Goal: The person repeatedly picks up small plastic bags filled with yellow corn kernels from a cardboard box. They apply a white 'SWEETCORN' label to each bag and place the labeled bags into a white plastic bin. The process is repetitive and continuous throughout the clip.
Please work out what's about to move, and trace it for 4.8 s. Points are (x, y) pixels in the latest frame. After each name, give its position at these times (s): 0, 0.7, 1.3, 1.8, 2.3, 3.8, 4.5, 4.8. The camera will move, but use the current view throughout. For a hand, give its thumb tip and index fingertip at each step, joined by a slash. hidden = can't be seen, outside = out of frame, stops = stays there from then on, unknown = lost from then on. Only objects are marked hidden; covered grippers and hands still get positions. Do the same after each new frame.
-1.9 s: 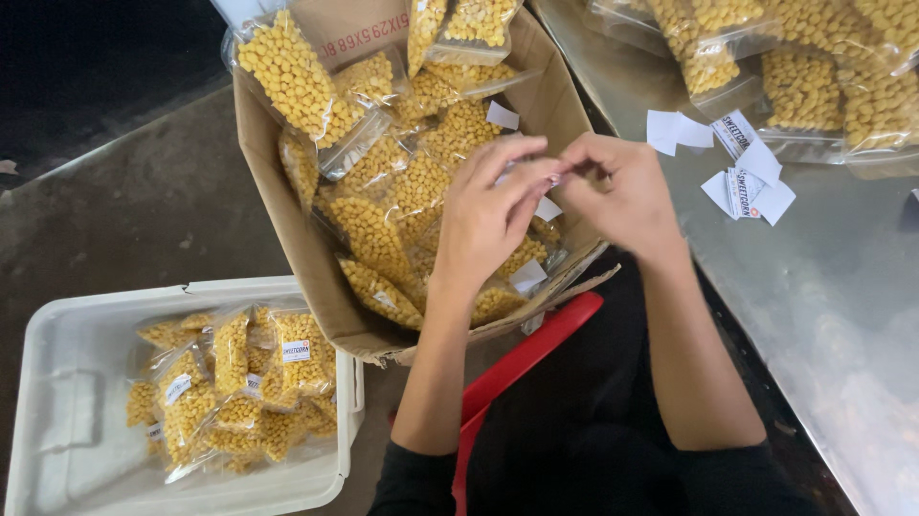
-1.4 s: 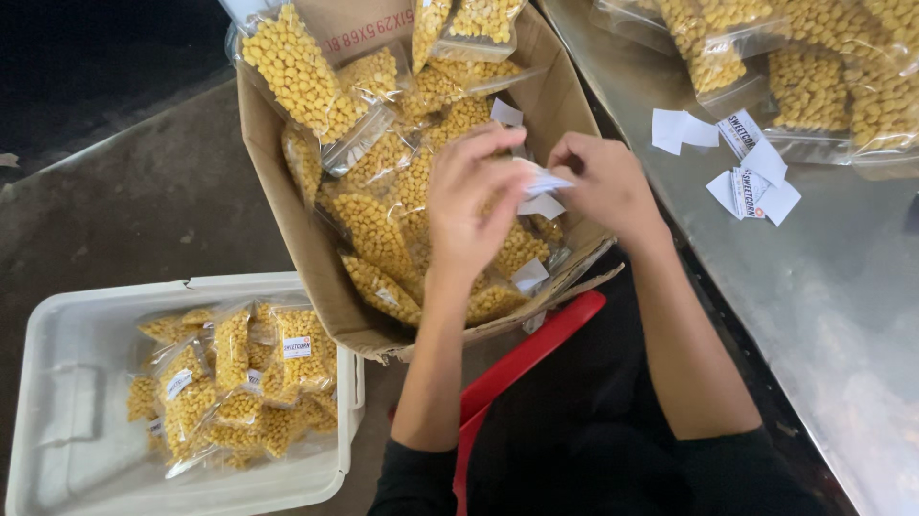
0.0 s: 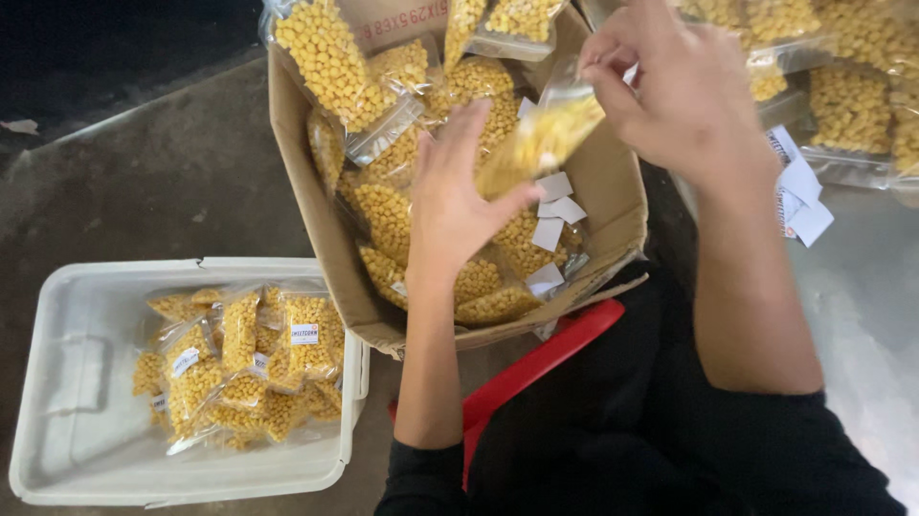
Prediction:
white SWEETCORN label: hidden hidden (577, 169) (553, 178) (575, 161) (265, 334) stops
clear bag of corn kernels: (543, 140) (581, 151) (565, 149) (551, 141) (536, 136) (263, 337) stops
white SWEETCORN label: hidden hidden hidden hidden hidden (783, 218) (609, 192) (601, 198)
left hand: (534, 192)/(477, 106) (569, 177)/(587, 170) (556, 166)/(560, 142) (528, 157)/(525, 151) (509, 157)/(520, 132) (375, 161)/(453, 139) (608, 199)/(615, 163) (587, 205)/(605, 177)
right hand: (603, 74)/(612, 42) (721, 46)/(759, 20) (621, 159)/(620, 164) (600, 190)/(609, 190) (614, 155)/(618, 164) (771, 235)/(805, 240) (639, 218)/(642, 209) (630, 192)/(642, 176)

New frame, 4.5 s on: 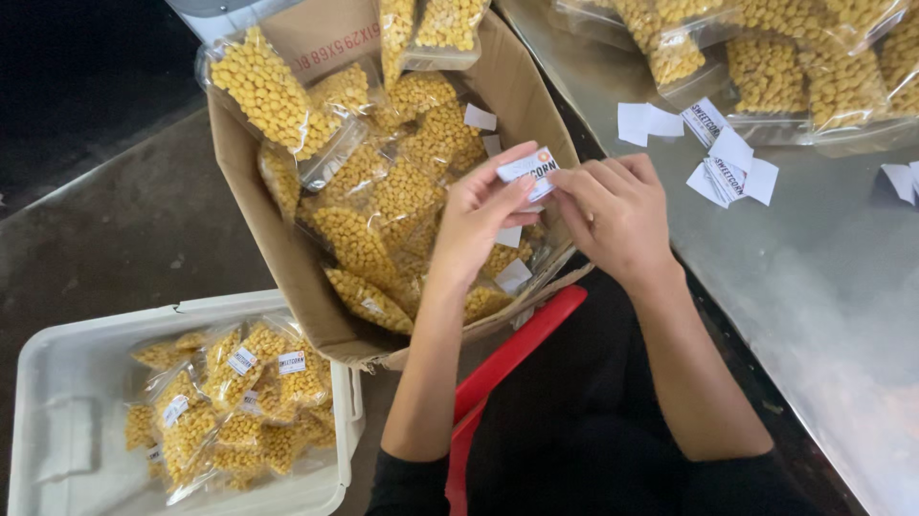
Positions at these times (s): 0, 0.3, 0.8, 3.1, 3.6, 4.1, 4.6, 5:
white SWEETCORN label: (528, 173) (522, 180) (510, 199) hidden (566, 42) (488, 160) hidden hidden
clear bag of corn kernels: (448, 24) (448, 24) (448, 24) (443, 27) (471, 142) (469, 149) (248, 247) (272, 378)
left hand: (528, 180)/(532, 146) (511, 189)/(523, 160) (534, 185)/(527, 170) (424, 150)/(350, 103) (447, 158)/(455, 139) (453, 158)/(455, 135) (278, 198)/(312, 191) (331, 180)/(310, 130)
right hand: (561, 194)/(559, 185) (548, 171)/(555, 154) (550, 191)/(546, 188) outside (586, 56)/(593, 60) (507, 144)/(515, 147) (647, 135)/(661, 135) (738, 188)/(763, 177)

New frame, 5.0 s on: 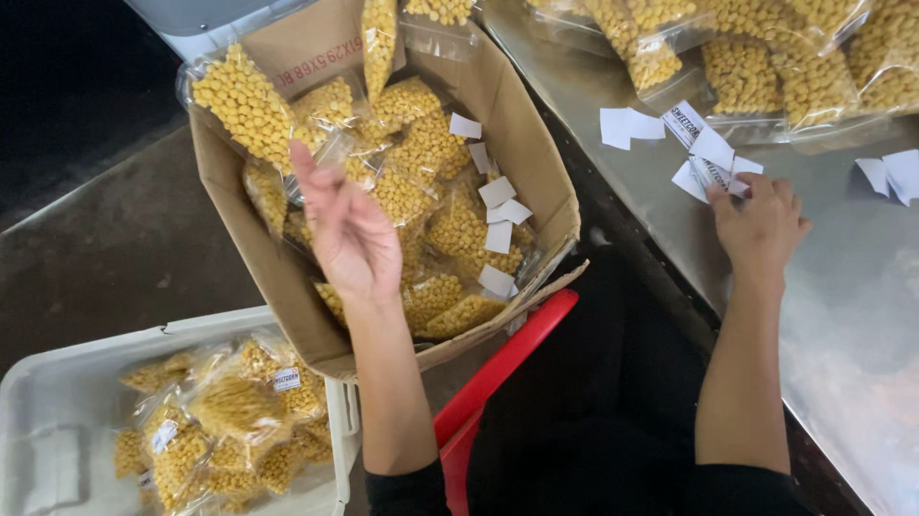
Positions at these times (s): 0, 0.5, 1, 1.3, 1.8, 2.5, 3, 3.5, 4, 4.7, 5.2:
white SWEETCORN label: (714, 176) (719, 190) (721, 196) (719, 189) (702, 151) (467, 202) (461, 203) (472, 209) (475, 207) (414, 196) (273, 165)
left hand: (316, 198)/(295, 150) (296, 192)/(323, 159) (329, 176)/(361, 152) (346, 171)/(379, 149) (390, 167)/(415, 151) (494, 187)/(493, 160) (483, 191)/(485, 182) (493, 193)/(488, 184) (490, 195)/(491, 181) (430, 181)/(427, 172) (197, 201)/(217, 181)
right hand: (715, 192)/(739, 180) (726, 212)/(743, 193) (721, 218)/(736, 199) (718, 210)/(735, 191) (714, 171)/(726, 154) (502, 185)/(506, 180) (500, 196)/(501, 191) (508, 192)/(506, 188) (505, 187)/(510, 179) (463, 178)/(459, 166) (335, 216)/(313, 163)

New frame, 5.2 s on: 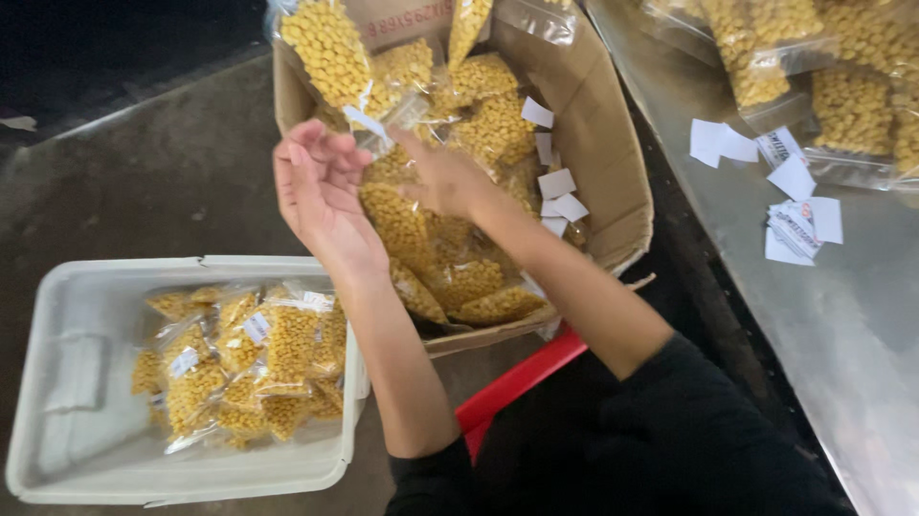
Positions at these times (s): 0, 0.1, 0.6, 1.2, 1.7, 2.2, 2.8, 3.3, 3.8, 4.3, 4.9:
white SWEETCORN label: (366, 123) (371, 118) (460, 272) (557, 152) (552, 173) (396, 200) (160, 379) stops
clear bag of corn kernels: hidden hidden (493, 160) (541, 149) (545, 161) (400, 176) (170, 379) stops
white SWEETCORN label: hidden hidden hidden hidden hidden hidden (835, 215) (609, 189) (594, 200) (596, 206) (596, 208)
left hand: (301, 149)/(321, 132) (298, 155)/(332, 145) (407, 152)/(460, 151) (535, 167)/(528, 124) (533, 161)/(528, 128) (407, 172)/(439, 149) (383, 153)/(461, 120) (626, 187)/(639, 170) (619, 189)/(618, 175) (623, 199)/(618, 190) (620, 201)/(618, 194)
right hand: (408, 185)/(399, 127) (405, 189)/(389, 132) (529, 226)/(495, 223) (604, 157)/(612, 162) (593, 173)/(600, 170) (708, 167)/(726, 165) (814, 229)/(853, 210) (646, 209)/(667, 159) (637, 193)/(632, 191) (637, 204)/(635, 201) (634, 207)/(643, 197)

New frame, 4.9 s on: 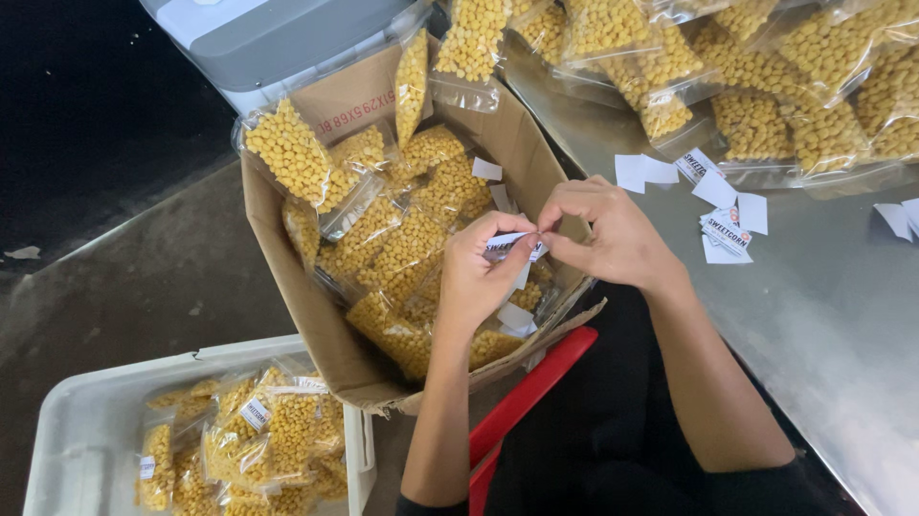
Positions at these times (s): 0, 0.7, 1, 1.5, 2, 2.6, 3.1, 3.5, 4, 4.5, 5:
white SWEETCORN label: (514, 247) (507, 233) (514, 250) (402, 229) (328, 241) (313, 271) (306, 163) (340, 144) (389, 117) (520, 117) (610, 102)
clear bag of corn kernels: hidden hidden hidden hidden hidden (382, 326) (333, 189) (434, 199) (450, 201) (456, 195) (444, 191)
left hand: (534, 238)/(531, 233) (522, 237)/(527, 220) (514, 238)/(513, 231) (396, 222)/(388, 207) (216, 269)/(232, 254) (235, 257)/(253, 241) (291, 236)/(356, 234) (417, 208)/(446, 184) (431, 244)/(473, 182) (480, 225)/(461, 191) (465, 218)/(457, 196)
right hand: (545, 242)/(550, 232) (544, 231)/(547, 224) (532, 225)/(531, 223) (434, 226)/(438, 215) (379, 294)/(346, 243) (362, 294)/(313, 266) (417, 225)/(400, 214) (456, 237)/(455, 156) (434, 223)/(418, 122) (531, 203)/(557, 131) (538, 198)/(611, 136)

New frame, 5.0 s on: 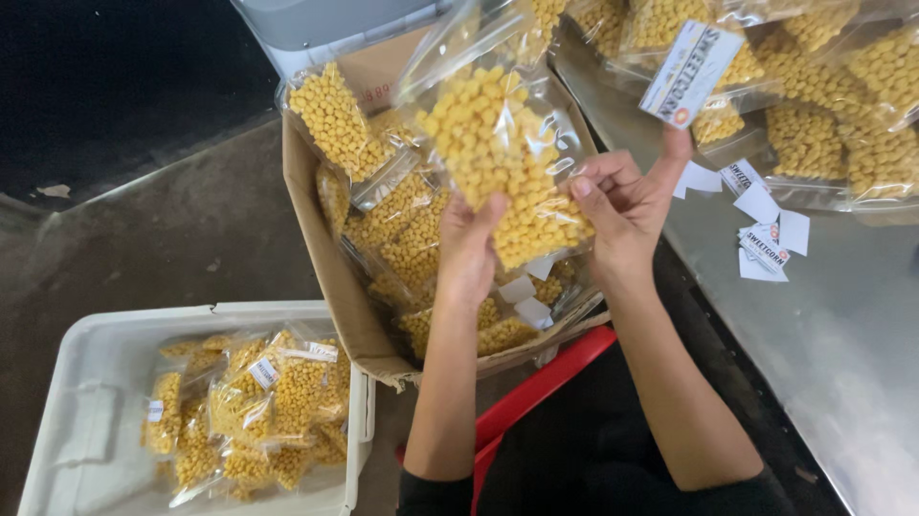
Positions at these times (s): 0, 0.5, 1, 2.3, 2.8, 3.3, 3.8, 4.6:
white SWEETCORN label: (691, 73) (605, 122) (529, 180) (293, 384) stops
clear bag of corn kernels: (498, 155) (459, 144) (509, 165) (298, 381) stops
white SWEETCORN label: hidden hidden hidden (763, 240) (770, 239) (783, 234) (811, 221) (797, 235)
left hand: (502, 195)/(495, 173) (472, 178)/(466, 166) (473, 181)/(502, 182) (362, 194)/(414, 169) (394, 184)/(438, 165) (420, 179)/(461, 167) (429, 178)/(466, 167) (434, 178)/(469, 168)
right hand: (580, 181)/(664, 124) (583, 196)/(624, 152) (553, 163)/(548, 176) (764, 256)/(789, 253) (787, 251)/(800, 253) (809, 244)/(822, 250) (838, 236)/(840, 229) (828, 239)/(838, 236)

